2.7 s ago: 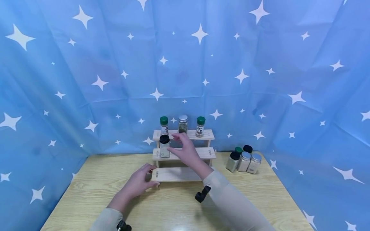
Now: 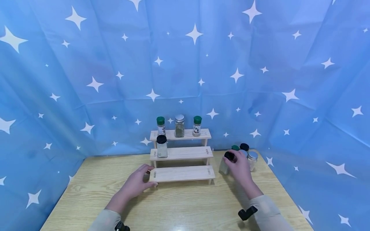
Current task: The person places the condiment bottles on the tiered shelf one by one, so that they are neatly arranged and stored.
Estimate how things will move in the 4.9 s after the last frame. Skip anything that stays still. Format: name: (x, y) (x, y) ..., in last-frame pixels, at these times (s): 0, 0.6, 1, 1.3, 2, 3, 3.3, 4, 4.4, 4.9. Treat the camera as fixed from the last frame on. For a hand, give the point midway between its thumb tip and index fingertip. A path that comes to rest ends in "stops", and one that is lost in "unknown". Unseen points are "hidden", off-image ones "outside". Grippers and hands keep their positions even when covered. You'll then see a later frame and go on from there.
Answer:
black-capped jar of gray-beige seasoning: (226, 163) (226, 155) (220, 150) (211, 147) (190, 145) (181, 147) stops
right hand: (230, 154) (231, 147) (224, 142) (214, 140) (192, 139) (182, 140) (182, 140) (196, 142) (215, 146) (238, 149)

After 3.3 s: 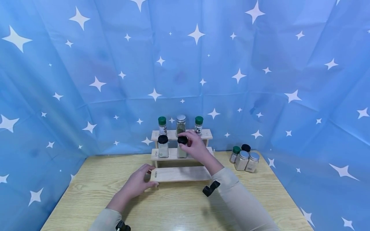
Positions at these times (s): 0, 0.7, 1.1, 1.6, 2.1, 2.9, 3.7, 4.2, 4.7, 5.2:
silver-capped jar of cream seasoning: (242, 161) (242, 161) (242, 161) (242, 161) (241, 161) (240, 161) (232, 161) (227, 156) (221, 151) (211, 147)
right hand: (183, 141) (197, 143) (216, 147) (239, 150) (246, 151) (245, 154) (237, 153) (231, 148) (224, 143) (215, 140)

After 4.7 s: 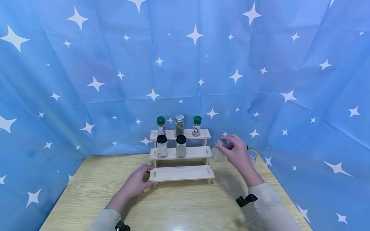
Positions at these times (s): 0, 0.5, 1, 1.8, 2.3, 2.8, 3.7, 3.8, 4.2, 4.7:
silver-capped jar of cream seasoning: (219, 150) (210, 147) (203, 145) (198, 145) stops
right hand: (223, 142) (214, 139) (206, 136) (200, 137) (200, 137) (213, 140) (253, 149) (254, 150) (254, 152) (255, 153)

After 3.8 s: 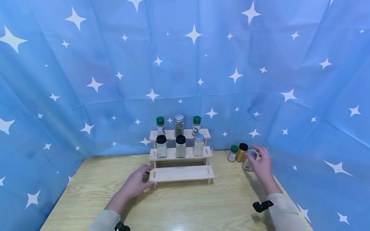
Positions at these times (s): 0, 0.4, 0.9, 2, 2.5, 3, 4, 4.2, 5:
silver-capped labeled jar of beige seasoning: (249, 162) (249, 161) (249, 162) (235, 161) (226, 161) (211, 162) (180, 166) (174, 166) (164, 169)
right hand: (254, 149) (254, 152) (255, 153) (241, 154) (230, 154) (216, 154) (183, 159) (176, 160) (165, 162)

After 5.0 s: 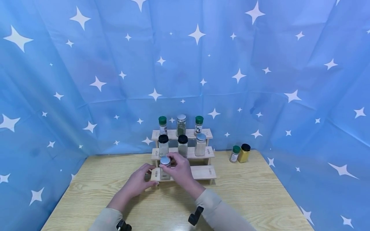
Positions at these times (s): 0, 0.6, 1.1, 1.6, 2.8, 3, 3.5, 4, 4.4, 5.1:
small green-capped spice bottle: (235, 154) (235, 154) (235, 154) (235, 154) (235, 153) (235, 154) (234, 155) (231, 158) (227, 160) (215, 162)
right hand: (167, 162) (164, 163) (165, 163) (180, 165) (238, 149) (239, 148) (238, 149) (234, 152) (230, 153) (217, 156)

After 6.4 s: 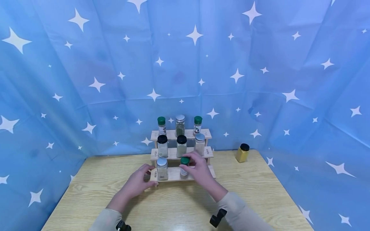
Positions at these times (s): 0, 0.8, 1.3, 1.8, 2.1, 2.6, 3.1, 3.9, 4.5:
black-capped jar of yellow seasoning: (242, 153) (242, 153) (242, 153) (242, 153) (242, 153) (242, 153) (243, 153) (240, 154) (229, 158)
right hand: (185, 161) (184, 163) (193, 162) (215, 158) (239, 149) (250, 148) (249, 146) (243, 148) (232, 152)

